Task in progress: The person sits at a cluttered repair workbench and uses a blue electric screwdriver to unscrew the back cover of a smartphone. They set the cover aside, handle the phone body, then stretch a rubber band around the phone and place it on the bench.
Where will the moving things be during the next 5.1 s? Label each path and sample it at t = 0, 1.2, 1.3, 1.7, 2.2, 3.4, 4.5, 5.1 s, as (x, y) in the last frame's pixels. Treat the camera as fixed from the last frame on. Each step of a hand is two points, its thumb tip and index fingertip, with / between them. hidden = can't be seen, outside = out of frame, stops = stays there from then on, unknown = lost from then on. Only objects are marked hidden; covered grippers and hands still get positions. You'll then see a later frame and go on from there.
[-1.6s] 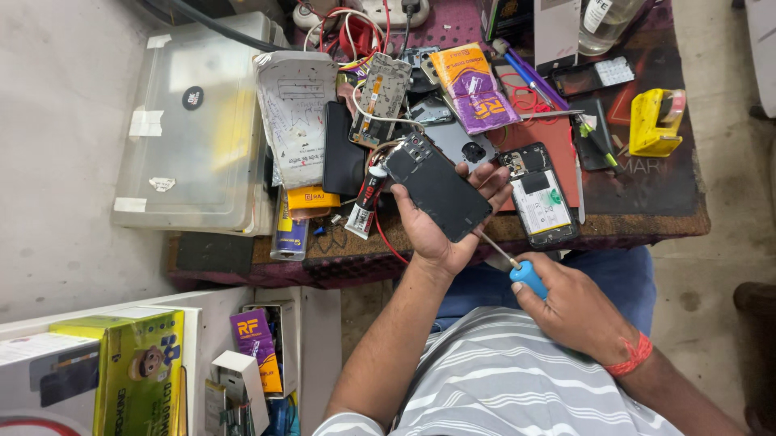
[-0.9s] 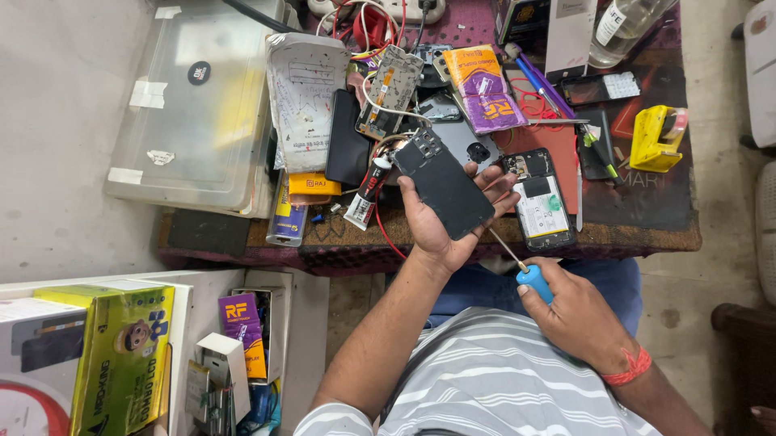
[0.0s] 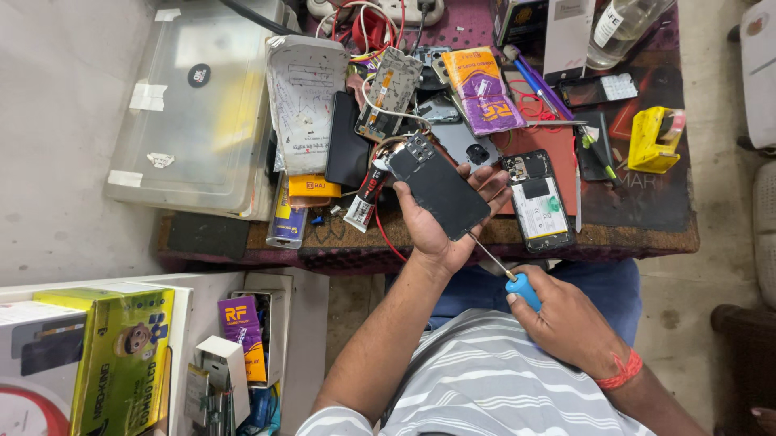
blue electric screwdriver: (524, 291) (535, 283) (533, 284) (532, 285) (535, 282) (540, 281) (532, 285) (581, 247)
dark blue phone back cover: (438, 187) (441, 187) (441, 186) (441, 187) (440, 187) (447, 189) (453, 187) (520, 244)
left hand: (391, 180)/(467, 168) (393, 180)/(468, 168) (392, 181)/(467, 169) (392, 181)/(468, 169) (394, 180)/(468, 167) (400, 182)/(480, 172) (403, 183)/(483, 174) (495, 202)/(552, 250)
right hand: (512, 296)/(515, 273) (521, 289)/(528, 264) (522, 290)/(529, 264) (522, 290)/(529, 265) (524, 288)/(530, 265) (527, 287)/(533, 262) (518, 296)/(520, 272) (556, 235)/(571, 211)

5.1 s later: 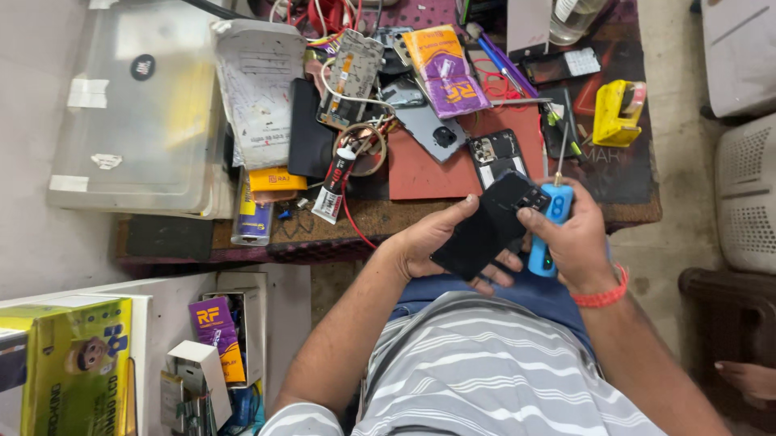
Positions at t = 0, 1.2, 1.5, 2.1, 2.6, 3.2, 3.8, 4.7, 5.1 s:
blue electric screwdriver: (549, 224) (511, 266) (514, 266) (517, 263) (511, 266) (502, 273) (492, 264) (482, 257) (510, 237)
dark blue phone back cover: (490, 225) (469, 184) (480, 178) (479, 173) (469, 170) (463, 176) (471, 175) (477, 193) (467, 208)
left hand: (462, 184)/(521, 229) (412, 179)/(447, 166) (420, 172)/(456, 156) (421, 170)/(444, 154) (395, 170)/(440, 170) (364, 186)/(428, 187) (378, 179)/(438, 175) (450, 205)/(461, 163) (444, 224)/(455, 186)
right hand: (524, 213)/(538, 189) (498, 277)/(503, 247) (498, 278)/(502, 247) (507, 270)/(511, 242) (497, 278)/(498, 250) (492, 283)/(495, 254) (484, 277)/(488, 245) (477, 264)/(490, 240) (500, 246)/(518, 235)

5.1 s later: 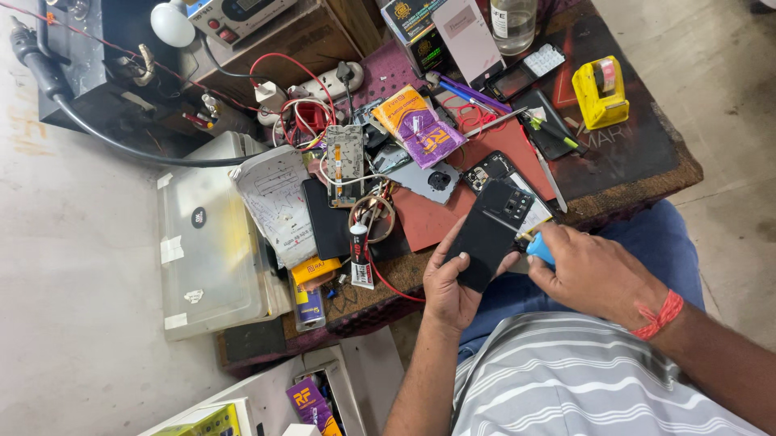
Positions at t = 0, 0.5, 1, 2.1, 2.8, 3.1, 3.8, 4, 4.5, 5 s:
blue electric screwdriver: (541, 248) (545, 241) (540, 250) (537, 247) (531, 265) (554, 242) (554, 154) (525, 111) (530, 127) (530, 127)
dark blue phone back cover: (487, 235) (488, 237) (491, 236) (490, 237) (497, 238) (484, 241) (463, 237) (469, 256) (557, 210) (513, 178)
left hand: (470, 258)/(470, 218) (467, 258)/(471, 219) (468, 257)/(473, 219) (467, 258)/(476, 219) (467, 259)/(486, 217) (457, 258)/(475, 220) (442, 255)/(450, 238) (431, 273)/(445, 264) (526, 230)/(548, 233) (477, 211)/(467, 203)
right hand: (534, 261)/(549, 243) (535, 254)/(545, 232) (529, 257)/(544, 237) (525, 256)/(538, 233) (524, 275)/(534, 252) (540, 257)/(552, 235) (543, 165)/(555, 121) (520, 126)/(526, 81) (558, 262)/(562, 220) (513, 218)/(521, 181)

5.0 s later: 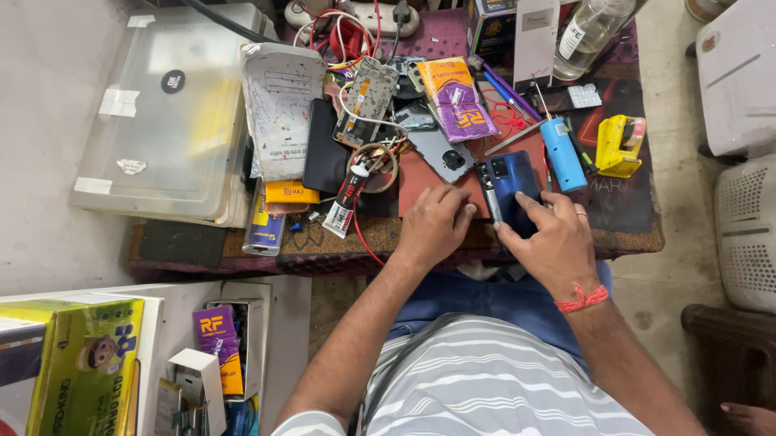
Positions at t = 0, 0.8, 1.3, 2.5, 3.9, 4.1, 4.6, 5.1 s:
dark blue phone back cover: (517, 191) (512, 196) (509, 209) (478, 202) hidden hidden hidden hidden
smartphone body: (490, 196) (511, 199) (509, 212) (476, 204) (442, 201) (414, 245) (477, 274) (483, 301)
left hand: (472, 208)/(466, 196) (487, 214)/(493, 186) (469, 203)/(465, 178) (510, 263)/(498, 194) (450, 204)/(452, 194) (414, 237)/(416, 218) (488, 270)/(492, 249) (485, 299)/(497, 284)
right hand: (501, 228)/(522, 197) (497, 235)/(514, 204) (513, 252)/(513, 214) (506, 236)/(513, 189) (507, 153)/(510, 144) (473, 155)/(479, 150) (508, 248)/(501, 243) (607, 271)/(614, 288)

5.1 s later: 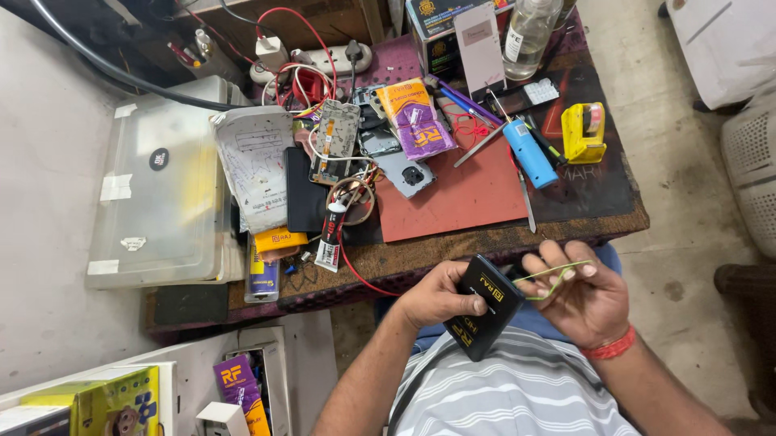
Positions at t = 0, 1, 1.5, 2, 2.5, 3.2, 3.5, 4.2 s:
smartphone body: (483, 308) (503, 328) (471, 317) (421, 263) (450, 291) (435, 254) (457, 255) (445, 284)
green rubber band: (552, 275) (519, 300) (460, 291) (490, 270) (502, 222) (506, 247) (467, 298) (484, 266)
left hand: (481, 307)/(492, 289) (503, 344)/(509, 326) (474, 314)/(490, 300) (416, 271)/(442, 238) (438, 300)/(486, 275) (436, 257)/(455, 227) (463, 252)/(460, 226) (449, 274)/(472, 251)
right hand: (589, 260)/(598, 276) (528, 340)/(504, 296) (492, 317)/(493, 312) (564, 266)/(574, 302) (601, 201)/(574, 205) (563, 251)/(564, 286) (478, 382)/(477, 372) (533, 295)/(511, 296)

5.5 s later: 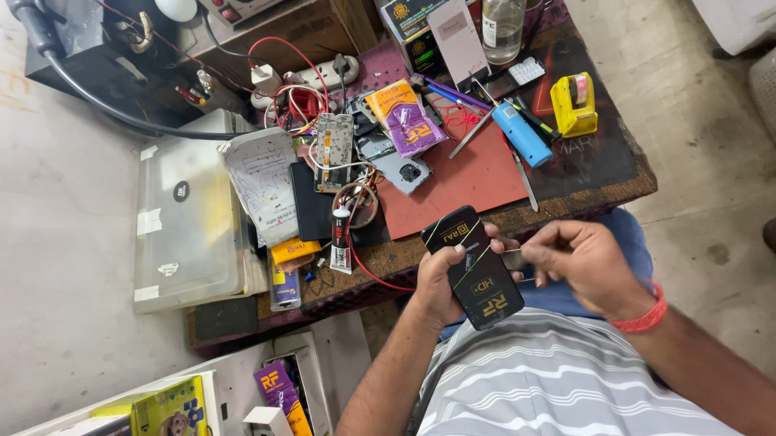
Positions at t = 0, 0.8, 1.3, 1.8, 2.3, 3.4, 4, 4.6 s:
dark blue phone back cover: hidden hidden hidden hidden hidden hidden (424, 285) (477, 271)
smartphone body: (473, 266) (468, 247) (457, 232) (453, 222) (505, 279) (440, 286) (424, 285) (477, 271)
green rubber band: (475, 258) (474, 246) (466, 234) (456, 220) (498, 282) (442, 285) (425, 286) (477, 271)
left hand: (464, 250)/(495, 228) (459, 237)/(472, 206) (445, 215)/(446, 194) (418, 202)/(441, 183) (397, 253)/(484, 248) (422, 298)/(461, 268) (416, 291)/(446, 246) (461, 275)/(519, 250)
right hand: (530, 257)/(531, 254) (513, 332)/(509, 307) (502, 312)/(499, 290) (512, 328)/(510, 312) (547, 262)/(520, 228) (508, 154)/(512, 143) (457, 105)/(466, 104) (538, 248)/(529, 238)

